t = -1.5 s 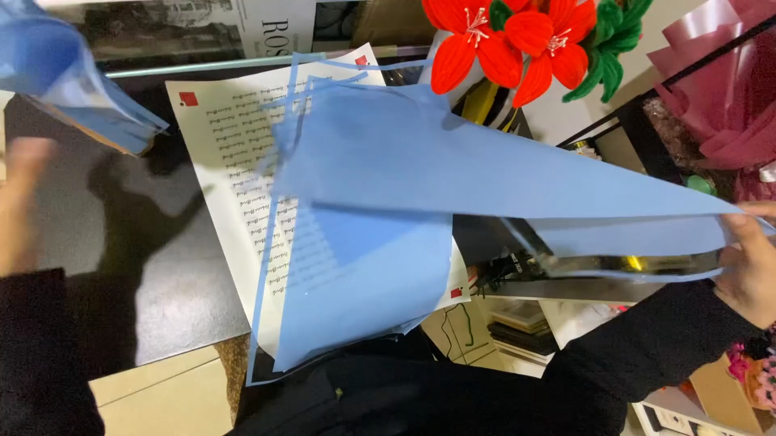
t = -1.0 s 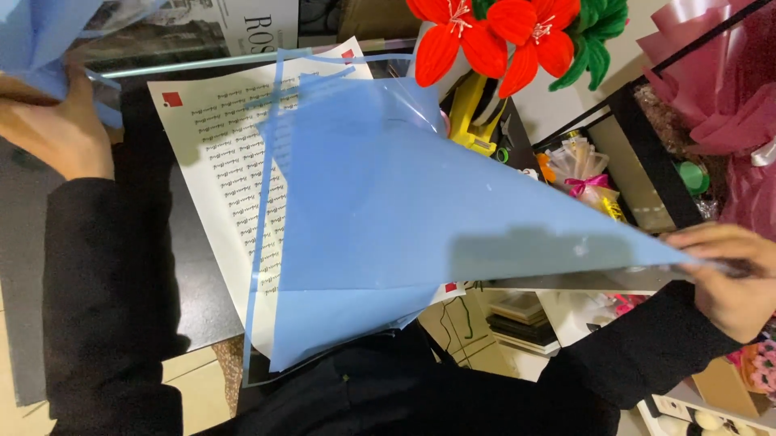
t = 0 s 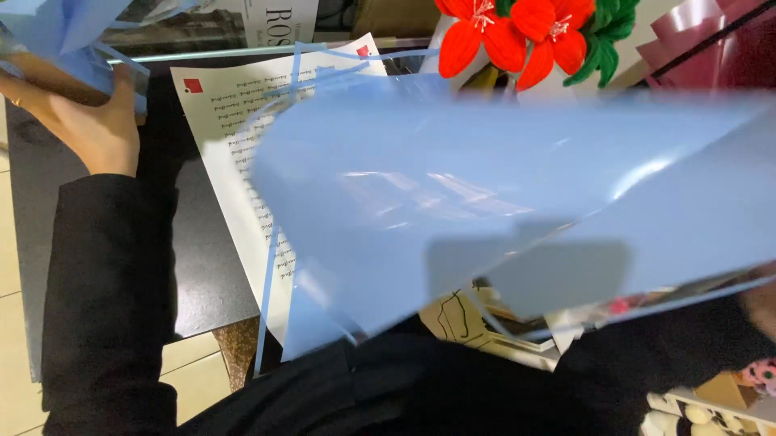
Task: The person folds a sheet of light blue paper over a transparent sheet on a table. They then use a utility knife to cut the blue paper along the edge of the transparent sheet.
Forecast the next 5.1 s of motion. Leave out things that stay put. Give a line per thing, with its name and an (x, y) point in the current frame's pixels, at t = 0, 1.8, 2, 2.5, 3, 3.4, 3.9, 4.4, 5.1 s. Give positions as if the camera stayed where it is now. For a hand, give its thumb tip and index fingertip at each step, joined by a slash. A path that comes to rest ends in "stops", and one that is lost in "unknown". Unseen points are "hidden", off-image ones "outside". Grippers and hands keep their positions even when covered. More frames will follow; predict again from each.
light blue wrapping sheet with clear border: hidden (474, 229) (471, 235) (450, 269) (263, 248) (277, 257) (298, 248) (414, 207) (414, 220)
blue-wrapped bouquet with cardboard base: (67, 51) (75, 73) stops
left hand: (118, 63)/outside (325, 263)/(325, 238) (347, 282)/(327, 237) (224, 295)/(234, 253) unknown

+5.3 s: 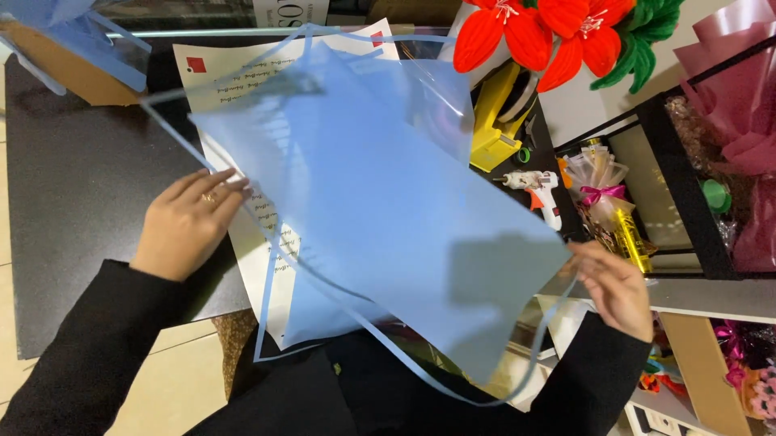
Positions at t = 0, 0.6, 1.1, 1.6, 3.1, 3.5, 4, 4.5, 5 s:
light blue wrapping sheet with clear border: (388, 212) (374, 205) (371, 198) (374, 191) (348, 226) (339, 213) (333, 203) stops
left hand: (237, 200)/(252, 192) (364, 362)/(407, 322) (381, 317)/(412, 307) (319, 306)/(328, 282) (259, 261)/(258, 242) (198, 168)/(176, 143) (246, 184)/(226, 124) (248, 185)/(212, 109) (248, 180)/(212, 115)
right hand: (588, 268)/(576, 246) (548, 290)/(545, 279) (544, 262)/(543, 255) (558, 259)/(568, 265) (407, 126)/(413, 126) (378, 116)/(383, 118) (376, 109)/(385, 113) stops

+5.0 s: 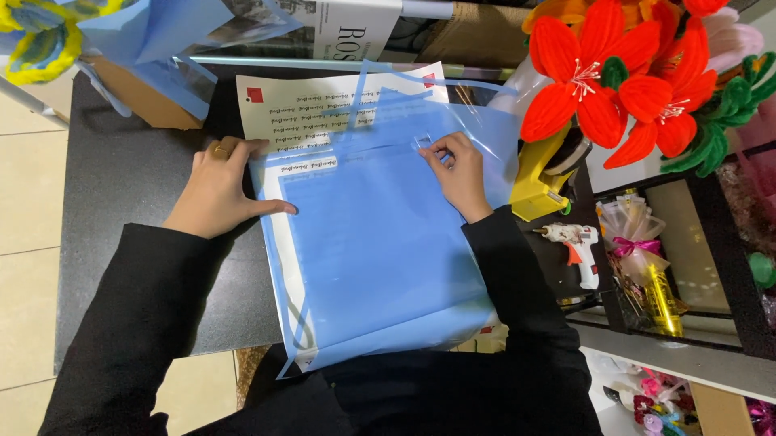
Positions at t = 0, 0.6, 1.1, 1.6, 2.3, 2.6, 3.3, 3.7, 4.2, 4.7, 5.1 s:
left hand: (292, 212)/(265, 146) (292, 212)/(280, 166) (293, 215)/(284, 174) (282, 194)/(284, 172) (291, 197)/(276, 156) (280, 198)/(241, 126) (277, 175)/(278, 151) (276, 175)/(278, 153) (277, 177)/(277, 156) stops
right hand: (422, 149)/(431, 153) (422, 150)/(430, 153) (423, 148)/(431, 152) (426, 148)/(433, 149) (410, 166)/(420, 156) (424, 157)/(427, 149) (421, 150)/(422, 145) (421, 151)/(423, 147) (419, 152)/(421, 146) (439, 135)/(433, 137) (438, 135)/(434, 139)

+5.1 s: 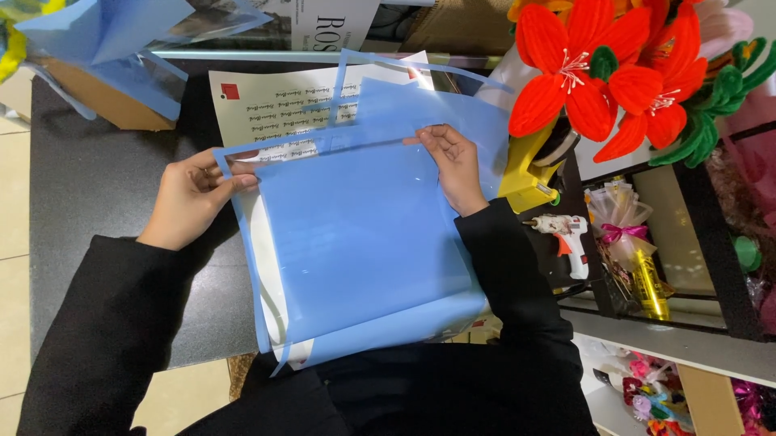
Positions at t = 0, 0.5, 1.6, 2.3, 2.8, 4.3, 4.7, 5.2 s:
light blue wrapping sheet with clear border: (352, 235) (351, 236) (353, 250) (353, 215) (340, 191) (345, 279) (330, 273) (345, 263)
left hand: (255, 180)/(253, 161) (256, 179)/(255, 161) (249, 192)/(260, 168) (238, 218)/(256, 204) (277, 210)/(280, 190) (286, 205)/(279, 165) (291, 199)/(292, 180) (251, 189)/(256, 186)
right hand: (424, 130)/(420, 134) (425, 130)/(420, 134) (351, 158)/(337, 149) (410, 125)/(416, 129) (432, 147)/(433, 145) (279, 204)/(296, 200) (297, 184)/(306, 183) (355, 156)/(362, 159)

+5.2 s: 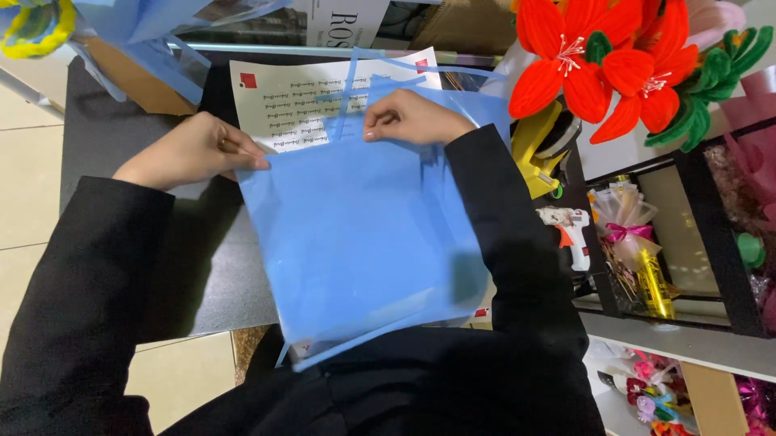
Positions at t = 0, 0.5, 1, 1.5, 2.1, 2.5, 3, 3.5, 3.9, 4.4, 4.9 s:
light blue wrapping sheet with clear border: (352, 242) (333, 242) (341, 217) (341, 211) (336, 230) (342, 210) (350, 198) (344, 261) (342, 249) (349, 255) (347, 254)
left hand: (266, 168)/(270, 167) (232, 156)/(243, 161) (207, 147)/(211, 145) (354, 292)/(373, 263) (386, 150)/(386, 128) (333, 81)/(328, 100) (243, 103)/(240, 115) (246, 179)/(257, 172) (274, 161)/(265, 141) (257, 187)/(239, 139) (266, 169)/(249, 140)
right hand: (363, 140)/(370, 144) (403, 137)/(404, 145) (422, 114)/(420, 119) (418, 112)/(417, 116) (407, 145)/(405, 146) (432, 230)/(435, 180) (509, 187)/(501, 191) (434, 163)/(445, 166) (423, 168)/(427, 158) (430, 176)/(440, 167) (441, 178)/(449, 168)

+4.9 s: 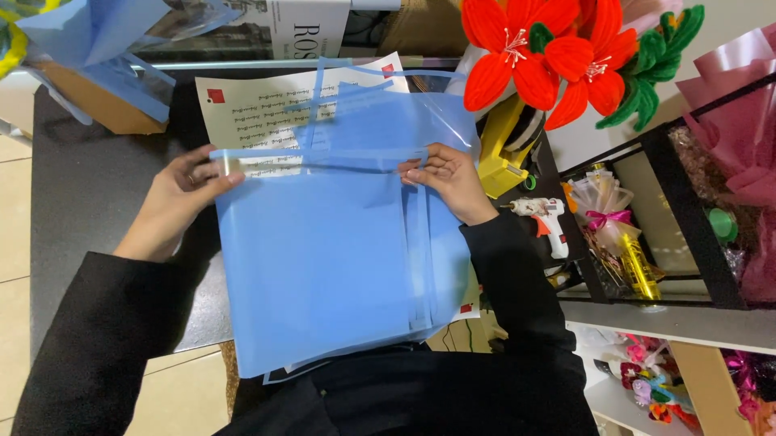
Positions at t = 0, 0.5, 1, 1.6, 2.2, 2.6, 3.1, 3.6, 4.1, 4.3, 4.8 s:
light blue wrapping sheet with clear border: (321, 257) (318, 260) (316, 262) (321, 258) (302, 233) (317, 242) (329, 259) (332, 238) (319, 261) (324, 269) (342, 271)
left hand: (233, 178)/(217, 152) (229, 177)/(230, 165) (225, 176)/(223, 166) (221, 172)/(228, 166) (208, 153)/(212, 148) (208, 166)/(191, 142) (378, 164)/(379, 167) (209, 117)/(216, 129) (124, 193)/(130, 207) (153, 196)/(156, 196) (215, 198)/(222, 201)
right hand: (409, 176)/(417, 165) (405, 172)/(412, 165) (402, 171)/(412, 169) (404, 166)/(415, 163) (388, 146)/(413, 150) (388, 153)/(408, 155) (384, 182)/(382, 160) (469, 235)/(471, 224) (445, 174)/(449, 166) (432, 177)/(433, 172) (439, 179)/(444, 172)

